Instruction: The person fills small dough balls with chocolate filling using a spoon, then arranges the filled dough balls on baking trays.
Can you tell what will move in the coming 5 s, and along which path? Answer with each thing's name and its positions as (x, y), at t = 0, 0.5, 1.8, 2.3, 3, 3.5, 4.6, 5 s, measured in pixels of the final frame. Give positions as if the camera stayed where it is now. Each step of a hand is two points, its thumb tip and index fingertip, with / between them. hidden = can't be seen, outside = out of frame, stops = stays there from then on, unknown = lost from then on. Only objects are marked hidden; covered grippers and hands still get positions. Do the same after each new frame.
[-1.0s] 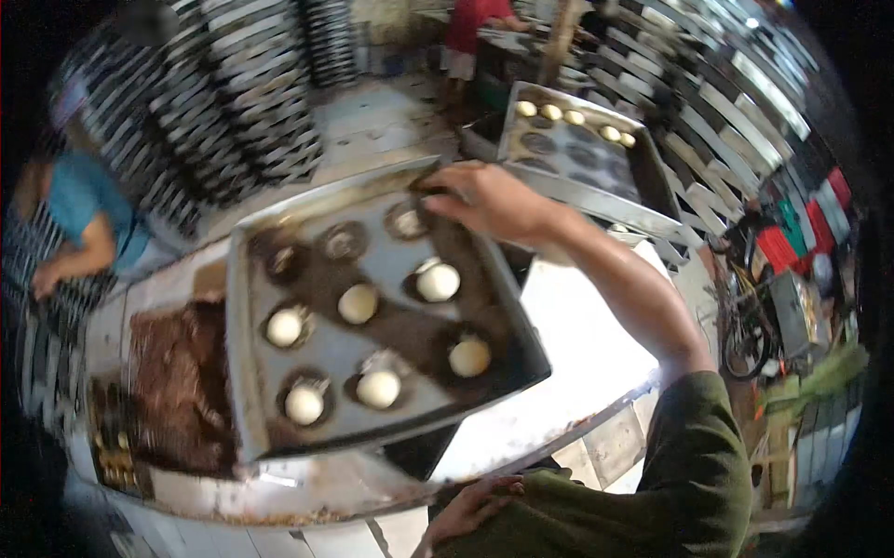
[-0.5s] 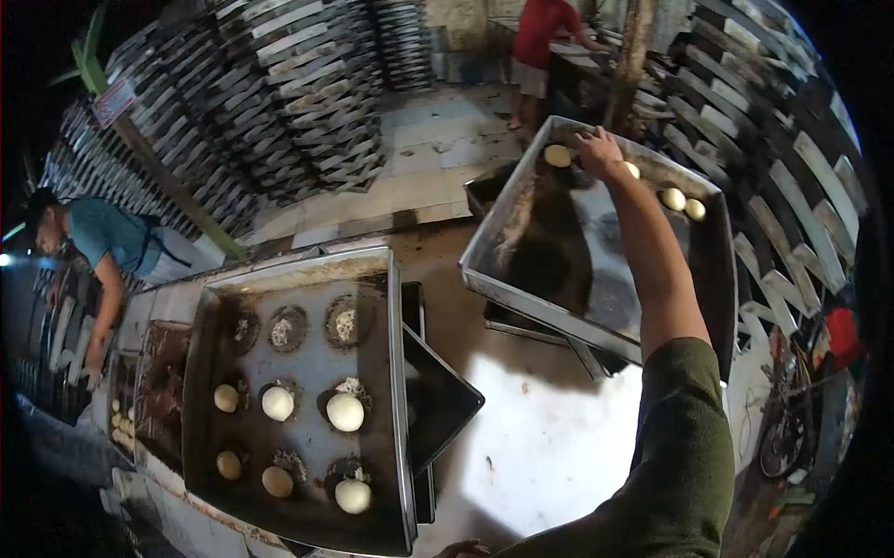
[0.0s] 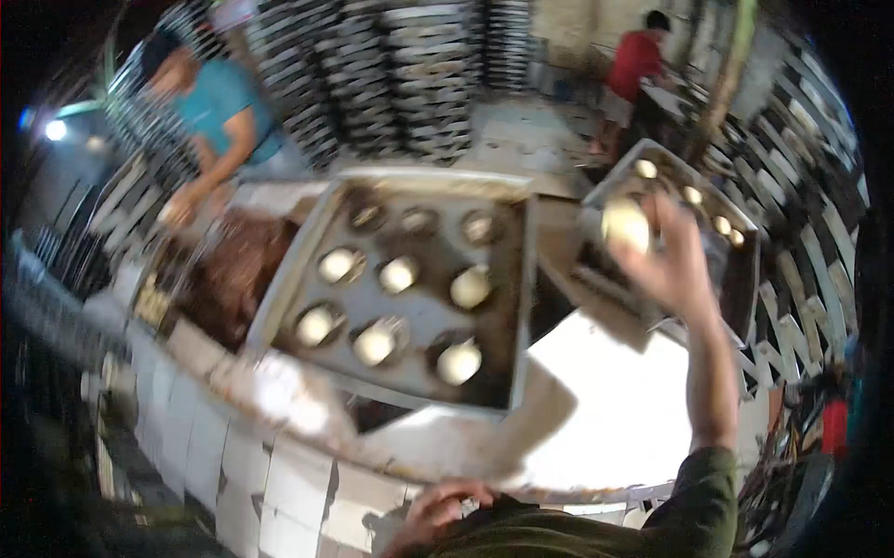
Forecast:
pale dough ball: (624, 226) (249, 498) (159, 331) (204, 420) (279, 478) hidden (333, 183) (360, 212)
metal spoon: (222, 385) (216, 400) (194, 345) (256, 361) stops
left hand: (453, 506)/(479, 486) (254, 507)/(261, 483) (151, 335)/(165, 327) (202, 420)/(214, 393) (276, 471)/(286, 461) (559, 455)/(583, 423) (349, 469)/(365, 464) (357, 466)/(380, 471)
right hand: (607, 252)/(630, 226) (240, 430)/(242, 424) (204, 358)/(196, 351) (204, 390)/(208, 394) (294, 506)/(278, 492) (590, 424)/(584, 419) (319, 191)/(328, 181) (423, 150)/(447, 156)

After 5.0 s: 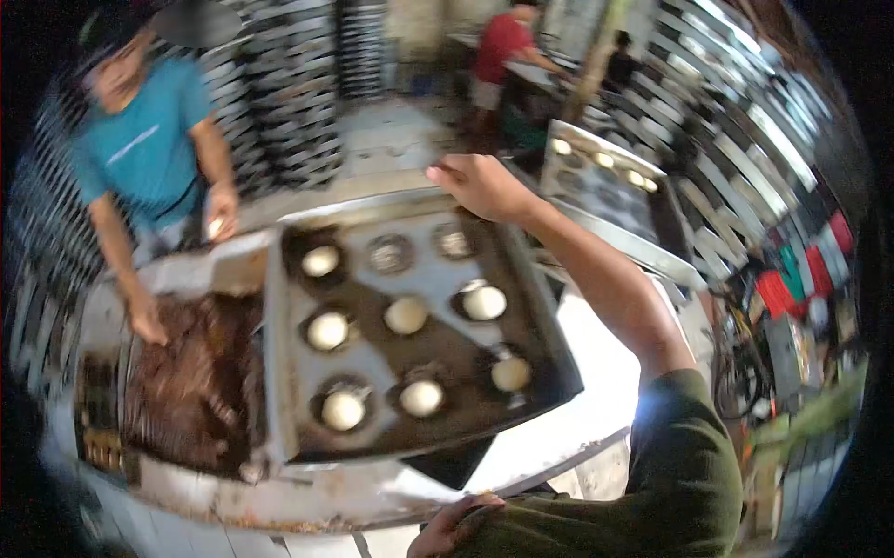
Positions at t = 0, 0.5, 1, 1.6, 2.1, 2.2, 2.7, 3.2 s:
pale dough ball: (636, 179) (640, 209) (643, 283) outside (262, 527) (225, 525) (182, 492) (222, 531)
metal spoon: (268, 476) (268, 476) (268, 476) (268, 476) (193, 453) (189, 441) (172, 485) (255, 479)
left hand: (472, 514)/(488, 504) (586, 379)/(594, 374) (592, 483)/(600, 450) outside (279, 545)/(258, 516) (223, 532)/(226, 513) (173, 499)/(183, 488) (217, 543)/(214, 510)
right hand: (431, 175)/(444, 177) (627, 177)/(623, 167) (631, 303)/(644, 272) (301, 511)/(303, 496) (204, 453)/(208, 449) (204, 441)/(202, 436) (193, 493)/(190, 487) (279, 489)/(272, 480)

